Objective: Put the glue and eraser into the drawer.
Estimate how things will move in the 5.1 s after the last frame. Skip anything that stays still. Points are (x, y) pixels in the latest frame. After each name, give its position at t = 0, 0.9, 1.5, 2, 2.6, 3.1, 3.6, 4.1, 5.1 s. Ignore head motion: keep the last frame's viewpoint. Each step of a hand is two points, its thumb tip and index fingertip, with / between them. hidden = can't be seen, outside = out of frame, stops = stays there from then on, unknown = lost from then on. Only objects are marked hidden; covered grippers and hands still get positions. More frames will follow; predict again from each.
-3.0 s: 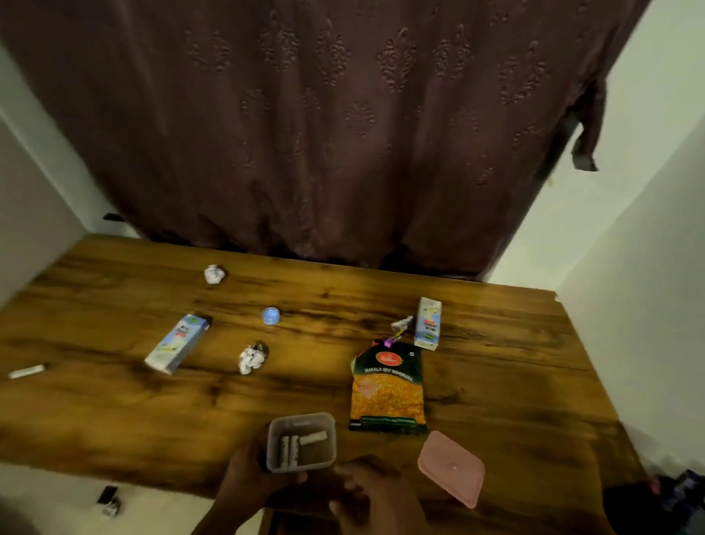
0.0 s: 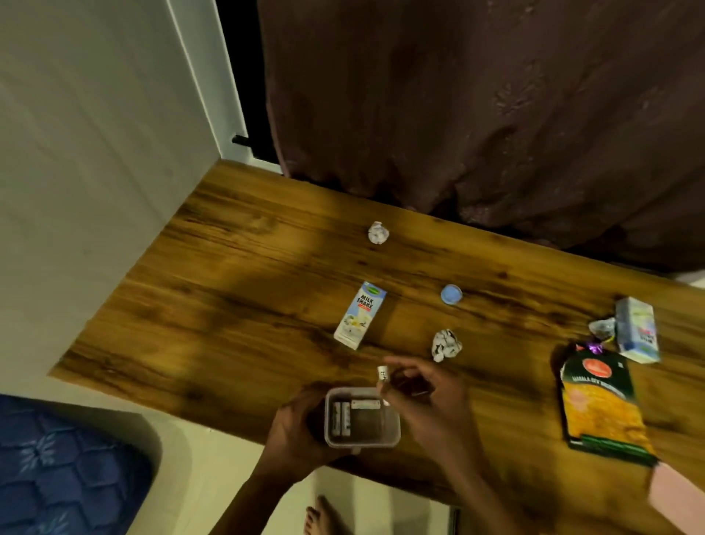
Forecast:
clear plastic container: (361, 417) (361, 416) (360, 416) (346, 419) (361, 416) (364, 411) (367, 422) stops
white rectangular eraser: (383, 381) (385, 427) (370, 422) (356, 427) (369, 417) (371, 419) (367, 426) (372, 428) (383, 432)
small round blue eraser: (451, 295) (451, 295) (451, 295) (451, 295) (451, 295) (451, 295) (424, 307) (361, 427) (351, 423)
left hand: (365, 450)/(345, 391) (362, 446)/(347, 395) (361, 450)/(347, 395) (361, 450)/(345, 400) (361, 448)/(347, 397) (365, 448)/(352, 401) stops
right hand: (378, 391)/(383, 365) (365, 414)/(375, 403) (380, 413)/(375, 395) (350, 434)/(347, 415) (365, 387)/(374, 374) (433, 315)/(453, 295) (414, 320)/(428, 298) (347, 449)/(355, 423) (373, 435)/(377, 427)

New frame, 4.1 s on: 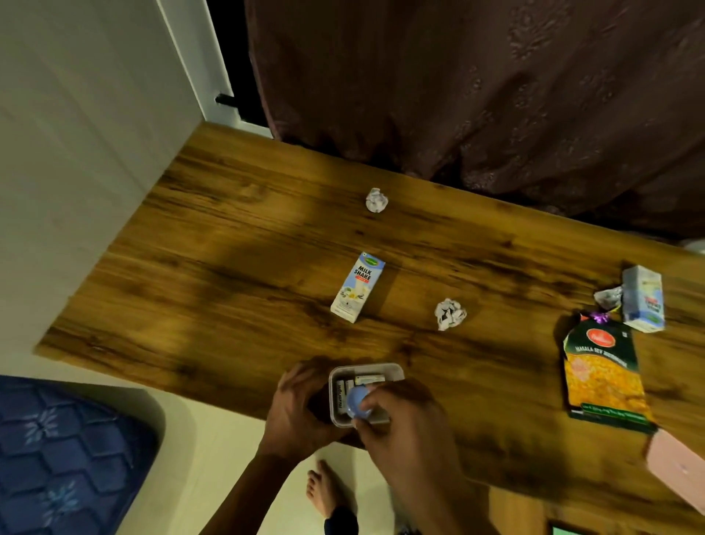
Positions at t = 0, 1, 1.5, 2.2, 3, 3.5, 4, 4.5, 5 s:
clear plastic container: (366, 393) (367, 393) (368, 394) (473, 430) (564, 462) (570, 464) (539, 462) hidden hidden
pink container lid: (680, 470) (680, 470) (680, 470) (680, 470) (673, 464) (704, 490) (611, 478) (591, 469) (580, 465)
white rectangular eraser: (373, 401) (375, 402) (384, 400) (486, 443) (579, 475) (582, 477) hidden hidden hidden
small round blue eraser: (360, 402) (350, 398) (357, 401) (468, 442) (560, 470) (560, 471) hidden hidden hidden
left hand: (363, 418)/(346, 378) (364, 421)/(350, 379) (371, 433)/(360, 381) (510, 493)/(452, 410) (578, 508)/(541, 434) (581, 503)/(543, 435) (569, 496)/(533, 424) (575, 504)/(527, 412) (574, 471)/(553, 473)
right hand: (346, 424)/(353, 398) (373, 410)/(376, 402) (433, 442)/(436, 430) outside/(702, 531) (686, 513)/(699, 441) outside (627, 525)/(650, 424) (613, 515)/(601, 429) (640, 481)/(641, 481)

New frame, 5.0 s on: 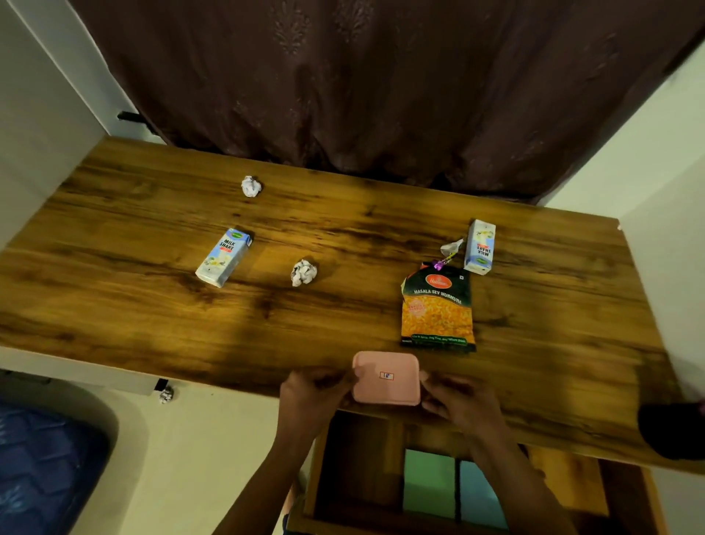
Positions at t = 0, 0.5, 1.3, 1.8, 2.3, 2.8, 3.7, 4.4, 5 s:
pink container lid: (387, 377) (387, 378) (383, 369) (389, 369) (391, 371) (393, 459) (373, 471) (414, 460) (414, 460)
wooden desk drawer: (468, 485) (468, 485) (468, 485) (468, 485) (468, 485) (468, 485) (468, 485) (468, 485) (455, 497)
left hand: (358, 373)/(351, 381) (358, 377)/(349, 378) (338, 364)/(333, 383) (366, 323)/(367, 351) (367, 324)/(367, 347) (363, 440)/(359, 431) (340, 455)/(344, 451) (292, 506)/(298, 501) (306, 475)/(343, 497)
right hand: (420, 379)/(426, 381) (416, 378)/(425, 373) (406, 332)/(407, 353) (410, 325)/(403, 359) (417, 326)/(404, 355) (405, 439)/(407, 445) (382, 455)/(390, 461) (490, 523)/outside outside

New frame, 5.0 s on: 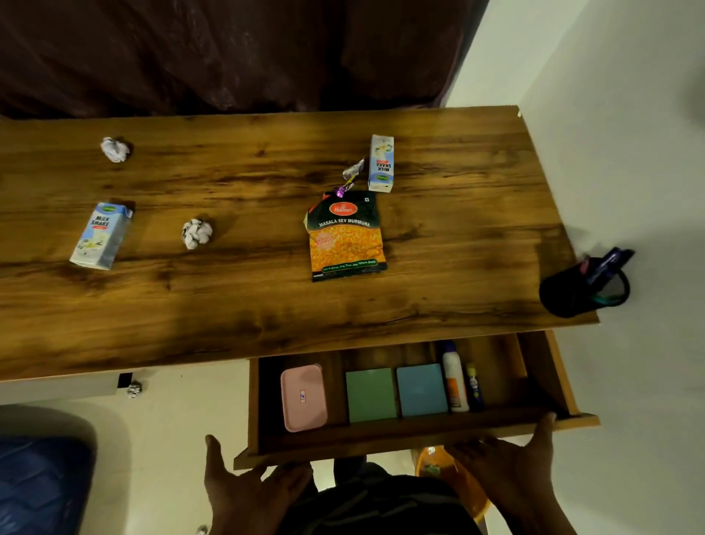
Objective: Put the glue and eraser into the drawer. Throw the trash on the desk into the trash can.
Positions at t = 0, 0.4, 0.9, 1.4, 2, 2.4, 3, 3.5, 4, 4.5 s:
wooden desk drawer: (408, 399) (413, 378) (412, 361) (412, 348) (410, 342) (410, 343) (389, 330) stops
left hand: (212, 423)/(275, 430) (218, 400)/(281, 404) (218, 375)/(282, 371) (214, 351)/(282, 353) (212, 341)/(281, 350) (209, 339)/(278, 336) (186, 361)/(261, 349) (57, 365)/(152, 338) outside outside
right hand: (553, 405)/(476, 420) (532, 374)/(467, 384) (524, 336)/(461, 355) (523, 315)/(459, 333) (524, 307)/(461, 329) (524, 309)/(460, 329) (483, 304)/(458, 308) (322, 277)/(315, 278) (67, 286)/(83, 298) outside/(7, 266)

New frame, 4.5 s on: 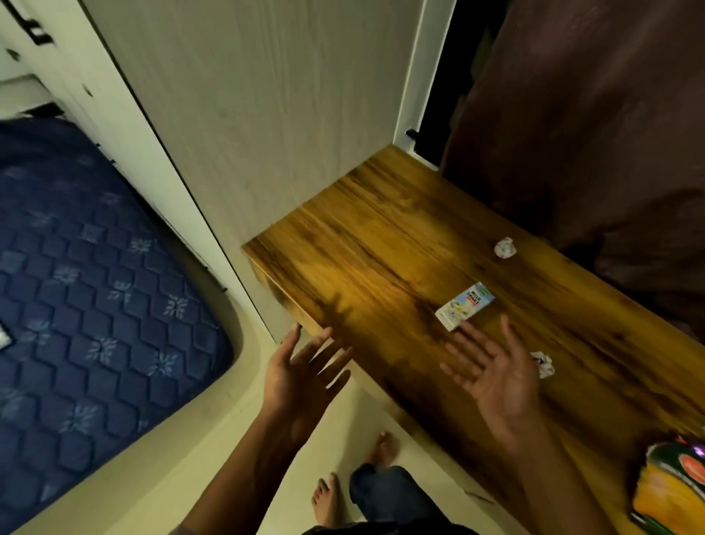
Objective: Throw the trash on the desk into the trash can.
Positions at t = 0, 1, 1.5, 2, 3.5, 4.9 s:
milkshake carton: (465, 306) (467, 307) (440, 336) (473, 446) outside hidden
small crumpled paper ball: (504, 248) (495, 267) (510, 346) outside outside hidden
left hand: (305, 327)/(340, 334) (463, 321)/(451, 293) (443, 347)/(429, 333) (460, 471)/(457, 450) outside outside
right hand: (500, 323)/(465, 323) (494, 275)/(488, 262) (493, 347)/(498, 333) outside outside outside

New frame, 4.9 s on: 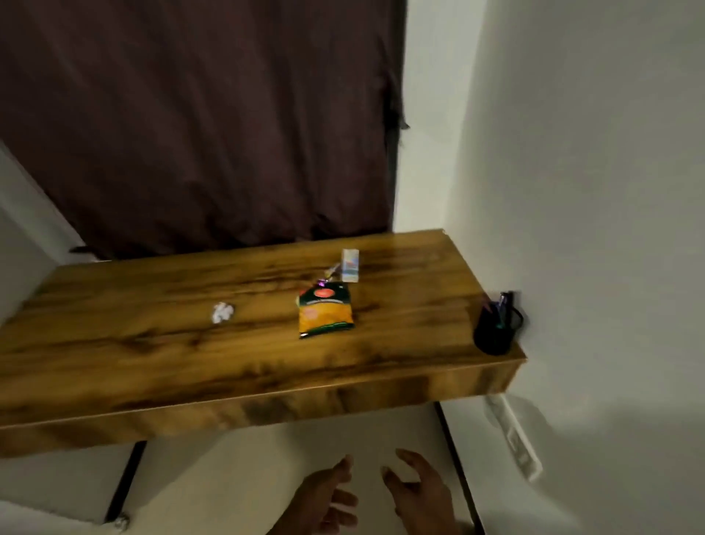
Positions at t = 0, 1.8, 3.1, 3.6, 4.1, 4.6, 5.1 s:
crumpled printed paper ball: (222, 313) (225, 314) (329, 418) outside outside outside outside
green and orange snack packet: (325, 308) (324, 305) (392, 472) outside outside outside outside
left hand: (359, 463)/(356, 497) (232, 304)/(224, 298) (329, 427)/(334, 411) outside outside outside outside
right hand: (380, 475)/(393, 458) (316, 327)/(319, 339) (356, 519)/(364, 521) outside outside outside outside

